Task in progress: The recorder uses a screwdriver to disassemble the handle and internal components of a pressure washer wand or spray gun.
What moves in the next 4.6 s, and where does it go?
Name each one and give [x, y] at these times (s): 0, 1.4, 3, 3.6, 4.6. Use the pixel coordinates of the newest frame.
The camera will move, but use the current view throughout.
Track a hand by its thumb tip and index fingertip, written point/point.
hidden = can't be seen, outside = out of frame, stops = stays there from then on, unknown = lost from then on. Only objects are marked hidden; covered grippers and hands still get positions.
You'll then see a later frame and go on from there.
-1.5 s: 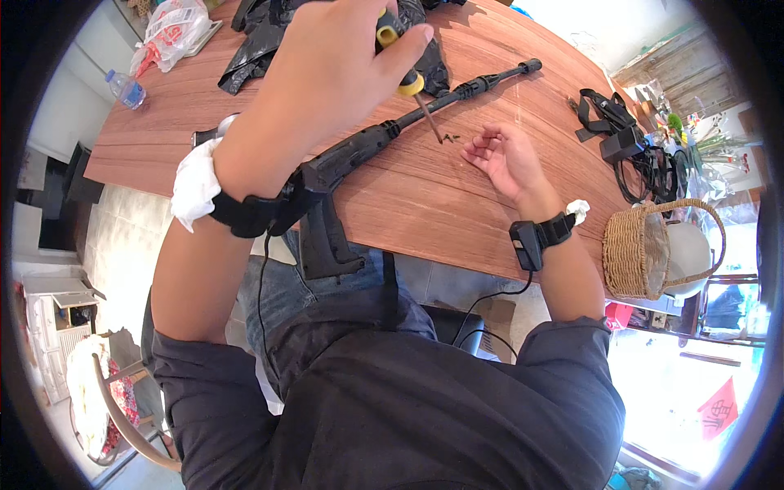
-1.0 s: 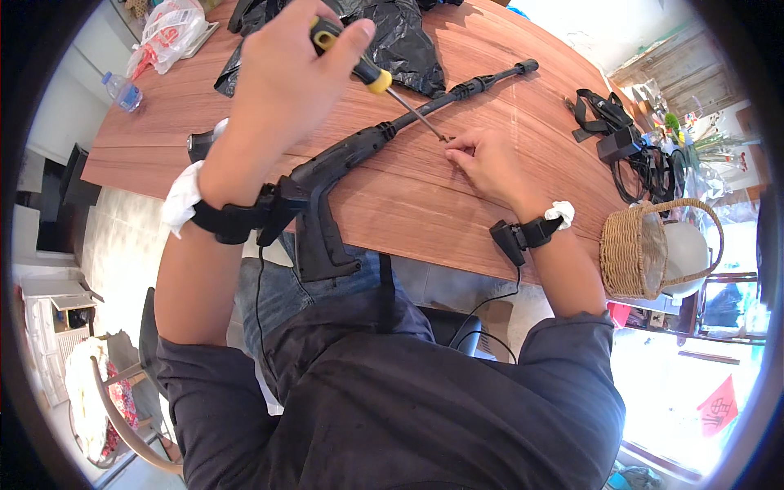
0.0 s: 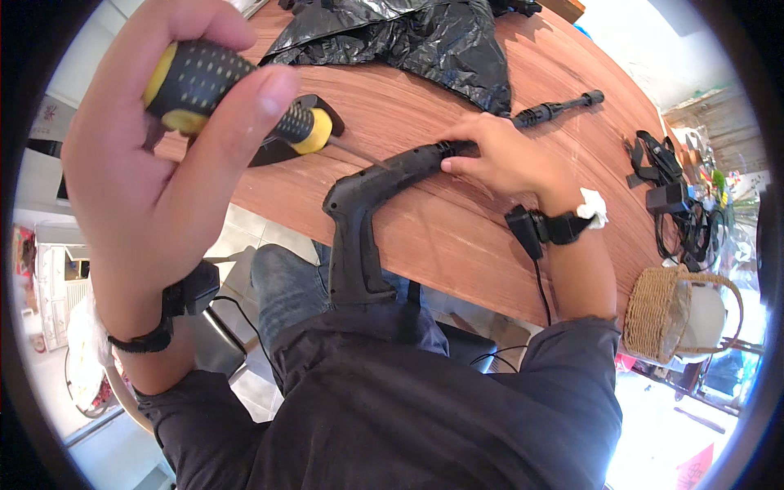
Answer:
black and yellow screwdriver: [300, 125] [426, 58] [314, 170] stops
black pressure washer spray gun: [398, 173] [369, 201] [358, 189] [362, 179] [381, 173]
left hand: [242, 80]/[226, 39] [332, 100]/outside [360, 326]/[295, 241] [330, 279]/[329, 249] [364, 276]/[344, 229]
right hand: [450, 168]/[444, 136] [424, 188]/[420, 169] [419, 171]/[420, 157] [424, 158]/[428, 152] [435, 169]/[426, 120]

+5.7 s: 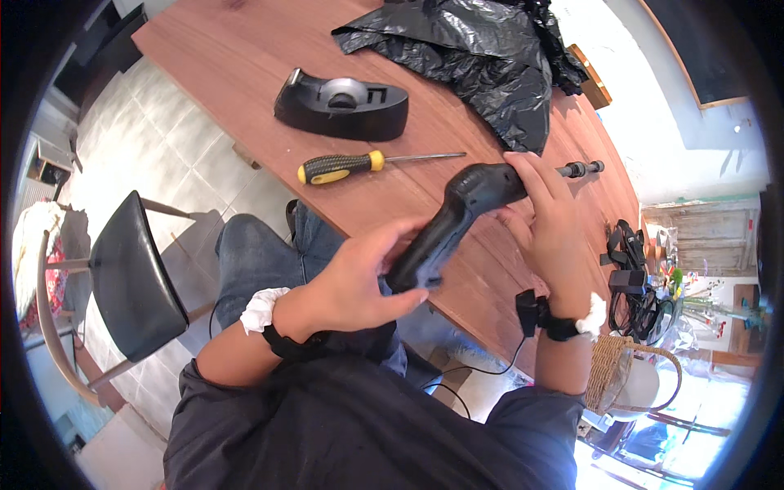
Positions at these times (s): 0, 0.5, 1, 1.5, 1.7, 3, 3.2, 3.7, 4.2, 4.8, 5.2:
black pressure washer spray gun: [484, 189] [439, 191] [435, 187] [442, 185] [446, 187] [523, 226] [525, 227] [532, 228] [542, 229] [542, 229] [530, 232]
left hand: [428, 294]/[433, 225] [400, 306]/[399, 249] [420, 285]/[408, 220] [413, 276]/[403, 215] [412, 274]/[418, 218] [463, 278]/[483, 260] [456, 275]/[477, 252] [476, 266]/[491, 244] [514, 279]/[519, 250] [511, 285]/[528, 259] [472, 310]/[511, 252]
right hand: [502, 212]/[514, 158] [448, 306]/[450, 269] [456, 281]/[470, 257] [455, 276]/[466, 242] [455, 279]/[466, 245] [465, 282]/[504, 231] [458, 280]/[491, 233] [469, 285]/[507, 236] [487, 292]/[514, 254] [498, 290]/[515, 269] [458, 308]/[504, 257]

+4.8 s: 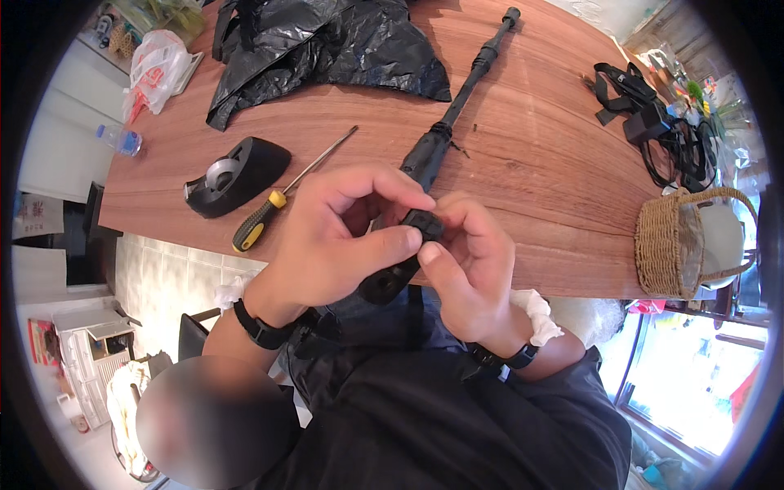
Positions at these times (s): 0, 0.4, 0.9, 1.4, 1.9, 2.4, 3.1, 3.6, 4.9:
black pressure washer spray gun: [423, 159] [414, 171] [402, 175] [390, 185] [389, 185] [388, 183] [390, 187] [396, 181] [384, 174]
left hand: [412, 245]/[422, 203] [384, 293]/[403, 208] [397, 317]/[431, 234] [397, 298]/[422, 245] [389, 289]/[408, 239] [390, 288]/[406, 242] [421, 295]/[412, 249] [418, 299]/[413, 253] [381, 287]/[403, 241]
right hand: [420, 252]/[425, 220] [393, 289]/[408, 213] [436, 293]/[436, 214] [444, 290]/[431, 201] [440, 286]/[433, 192] [430, 302]/[438, 192] [437, 303]/[439, 201] [423, 308]/[439, 207] [397, 280]/[418, 200]

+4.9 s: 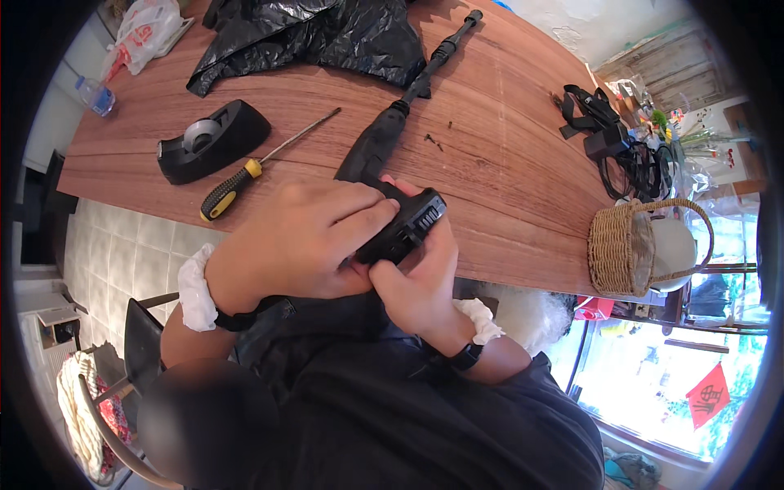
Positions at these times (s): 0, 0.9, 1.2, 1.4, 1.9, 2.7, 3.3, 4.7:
black pressure washer spray gun: [372, 149] [439, 70] [483, 54] [498, 54] [439, 134] [435, 176] [454, 185] [421, 187]
left hand: [358, 261]/[389, 212] [310, 155]/[313, 106] [331, 168]/[332, 136] [354, 165]/[354, 132] [365, 215]/[365, 185] [404, 285]/[393, 179] [399, 293]/[392, 185] [385, 297]/[380, 197]
right hand: [373, 255]/[399, 178] [598, 168]/[551, 93] [648, 190]/[616, 109] [657, 206]/[631, 126] [586, 268]/[552, 165] [527, 260]/[486, 240] [521, 274]/[492, 259] [473, 356]/[485, 282]

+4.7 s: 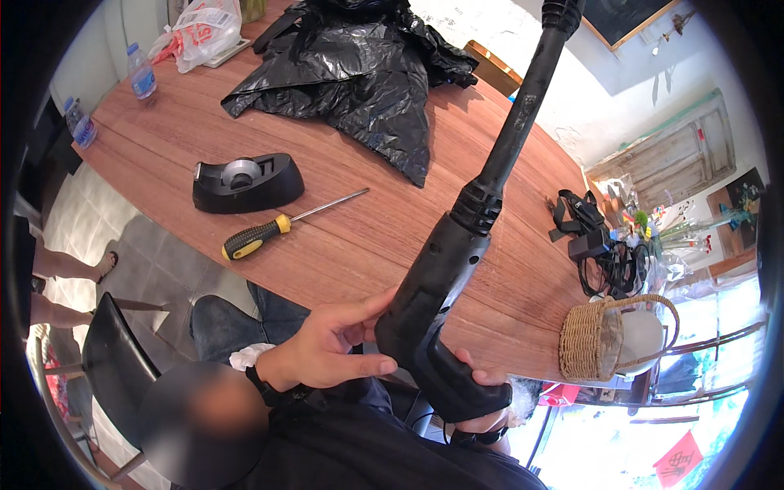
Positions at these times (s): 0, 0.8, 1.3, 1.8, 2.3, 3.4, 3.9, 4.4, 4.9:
black and yellow screwdriver: [279, 224] [279, 224] [279, 224] [272, 222] [287, 161] [417, 150] [452, 161] [421, 159] [464, 165]
black pressure washer spray gun: [435, 279] [402, 242] [388, 247] [390, 248] [390, 248] [375, 255] [369, 257] stops
left hand: [391, 367]/[402, 283] [404, 282]/[396, 254] [383, 278]/[367, 262] [249, 248]/[245, 222] [261, 146]/[255, 105] [420, 142]/[425, 86] [483, 172]/[471, 120] [457, 124]/[434, 90] [517, 115]/[533, 63]
right hand: [450, 426]/[471, 364] [411, 389]/[424, 318] [503, 327]/[515, 286] [473, 382]/[513, 343] [432, 224]/[439, 184] [401, 251]/[400, 220] stops

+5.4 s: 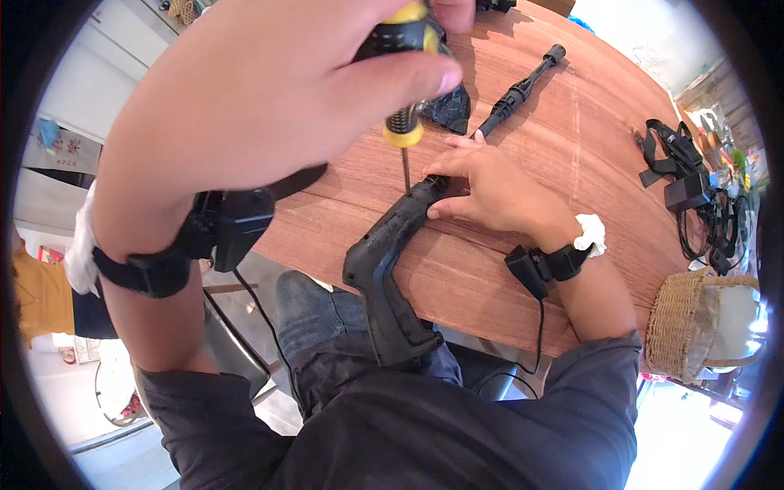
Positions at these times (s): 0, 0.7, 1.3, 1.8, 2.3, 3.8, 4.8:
black and yellow screwdriver: [402, 120] [376, 161] [395, 136] [370, 128] [370, 130] [430, 70] [422, 65]
black pressure washer spray gun: [394, 225] [398, 230] [347, 257] stops
left hand: [489, 36]/[422, 31] [437, 37]/outside [404, 62]/[375, 38] [410, 38]/[380, 45] [396, 40]/[373, 35] [423, 102]/[451, 15] [438, 108]/[461, 5]
right hand: [436, 212]/[433, 176] [444, 211]/[439, 176] [391, 97]/[401, 8] [370, 89]/outside [372, 108]/[374, 20] [393, 103]/[440, 2] [391, 75]/outside

